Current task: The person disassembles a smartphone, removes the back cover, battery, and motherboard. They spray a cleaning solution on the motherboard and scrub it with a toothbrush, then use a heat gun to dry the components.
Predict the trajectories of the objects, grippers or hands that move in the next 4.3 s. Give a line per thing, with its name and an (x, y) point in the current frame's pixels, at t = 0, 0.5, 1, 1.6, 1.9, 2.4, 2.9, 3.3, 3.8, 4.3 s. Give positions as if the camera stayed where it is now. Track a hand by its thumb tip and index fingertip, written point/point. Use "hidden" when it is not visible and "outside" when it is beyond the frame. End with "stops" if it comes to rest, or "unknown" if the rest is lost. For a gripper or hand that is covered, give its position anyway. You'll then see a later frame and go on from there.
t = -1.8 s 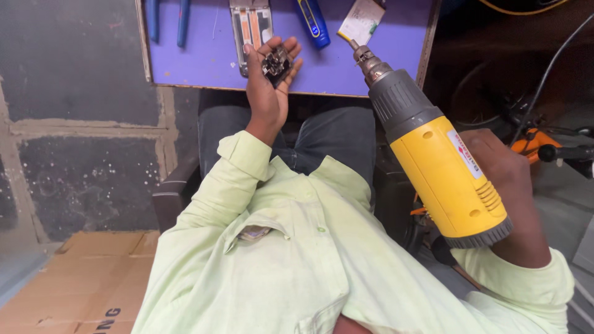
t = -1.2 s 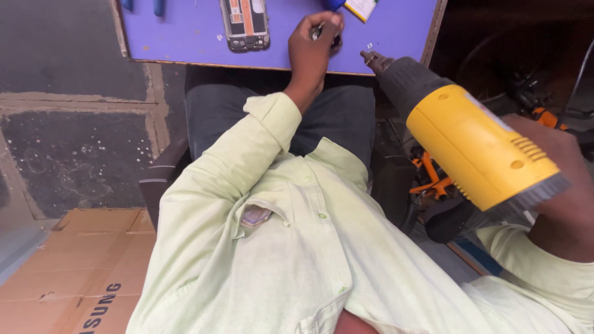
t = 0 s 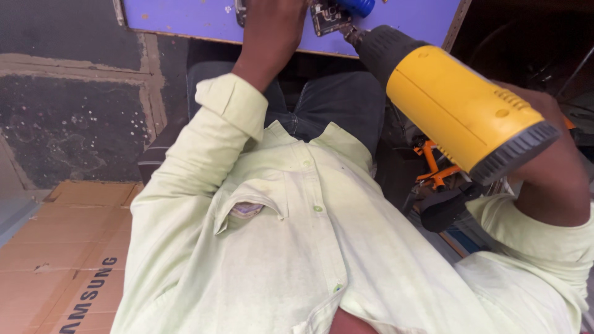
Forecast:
yellow and black heat gun: (450, 100) (446, 121) (442, 105) (443, 108) (444, 112) (446, 114) (447, 102) (436, 110) stops
blue electric rotary tool: hidden hidden (163, 4) outside outside outside outside outside outside outside
right hand: (458, 132)/(458, 107) (452, 148)/(458, 123) (457, 129)/(459, 115) (458, 129)/(460, 108) (462, 131)/(464, 99) (456, 145)/(452, 117) (468, 119)/(463, 102) (449, 134)/(455, 102) (445, 136)/(454, 109) (446, 139)/(458, 110)

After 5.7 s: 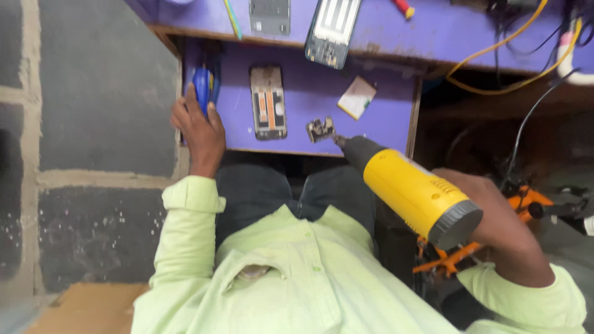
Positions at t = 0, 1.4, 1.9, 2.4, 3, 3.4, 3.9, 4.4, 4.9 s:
yellow and black heat gun: (408, 189) (394, 186) (398, 183) (402, 183) (403, 185) (409, 185) (406, 180) (401, 170) (404, 169)
blue electric rotary tool: (201, 89) hidden hidden hidden (206, 94) (203, 102) (213, 122) stops
right hand: (418, 202)/(423, 188) (400, 201)/(410, 189) (401, 208)/(405, 181) (414, 201)/(417, 186) (416, 199)/(419, 184) (429, 214)/(422, 191) (419, 196)/(424, 184) (413, 186)/(417, 177) (415, 187)/(424, 180)

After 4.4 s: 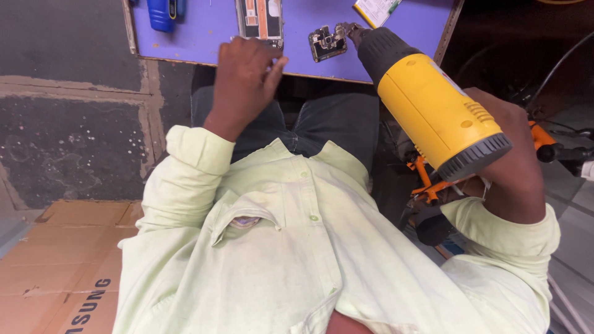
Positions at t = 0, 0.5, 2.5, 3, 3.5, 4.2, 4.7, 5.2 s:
yellow and black heat gun: (428, 104) (429, 103) (400, 121) (434, 134) (443, 132) (427, 113) (425, 105) (417, 118)
small phone motherboard: (328, 43) (328, 43) (328, 43) (320, 30) (306, 26) (327, 34) stops
left hand: (283, 61)/(276, 57) outside/(164, 2) unknown
right hand: (442, 126)/(447, 114) (441, 126)/(452, 118) (406, 135)/(419, 125) (437, 149)/(451, 137) (436, 144)/(450, 138) (432, 127)/(444, 128) (431, 128)/(436, 115) (432, 137)/(437, 120)

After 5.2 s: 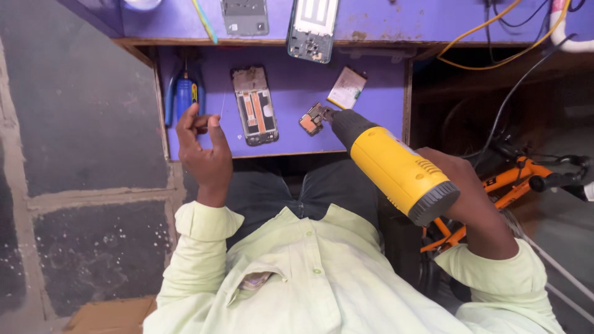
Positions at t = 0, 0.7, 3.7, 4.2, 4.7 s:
small phone motherboard: (316, 119) (316, 119) (316, 119) (305, 113) (309, 105)
left hand: (213, 119)/(195, 105) (217, 117)/(202, 103) (307, 127)/(304, 110) (316, 123)/(312, 96) (309, 115)/(312, 96)

